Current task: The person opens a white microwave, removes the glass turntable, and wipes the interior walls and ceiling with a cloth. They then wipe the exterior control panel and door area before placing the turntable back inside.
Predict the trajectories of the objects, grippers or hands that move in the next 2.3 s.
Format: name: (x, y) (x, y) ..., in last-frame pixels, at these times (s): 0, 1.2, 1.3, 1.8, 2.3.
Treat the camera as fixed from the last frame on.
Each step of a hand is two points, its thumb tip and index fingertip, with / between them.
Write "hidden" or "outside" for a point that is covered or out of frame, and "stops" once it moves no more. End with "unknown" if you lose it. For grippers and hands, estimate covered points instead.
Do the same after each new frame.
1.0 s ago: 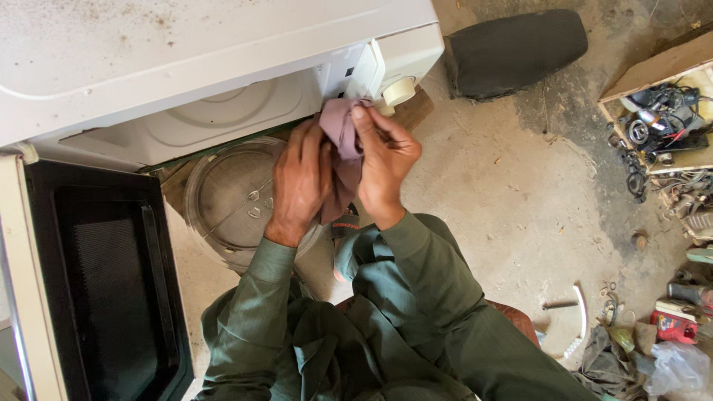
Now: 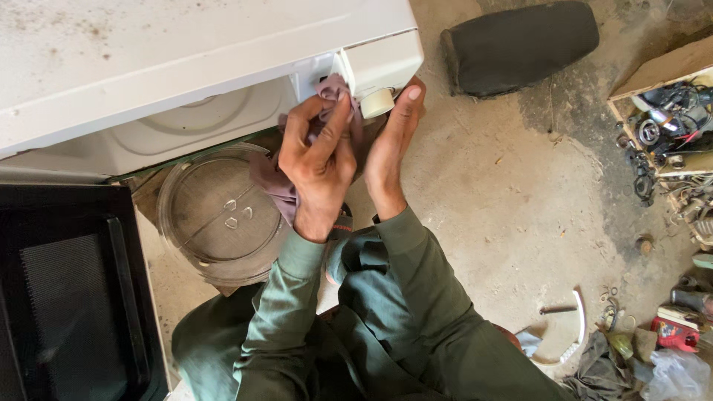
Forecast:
mauve cleaning cloth: (299, 162) (288, 171) (285, 172) (292, 178) (296, 183)
left hand: (341, 117)/(345, 94) (347, 104)/(341, 84) (348, 99)/(342, 77) (335, 135)/(333, 121) (346, 152)/(328, 128)
right hand: (418, 95)/(382, 79) (410, 94)/(380, 86) (409, 96)/(383, 82) (424, 90)/(397, 75) (425, 87)/(390, 73)

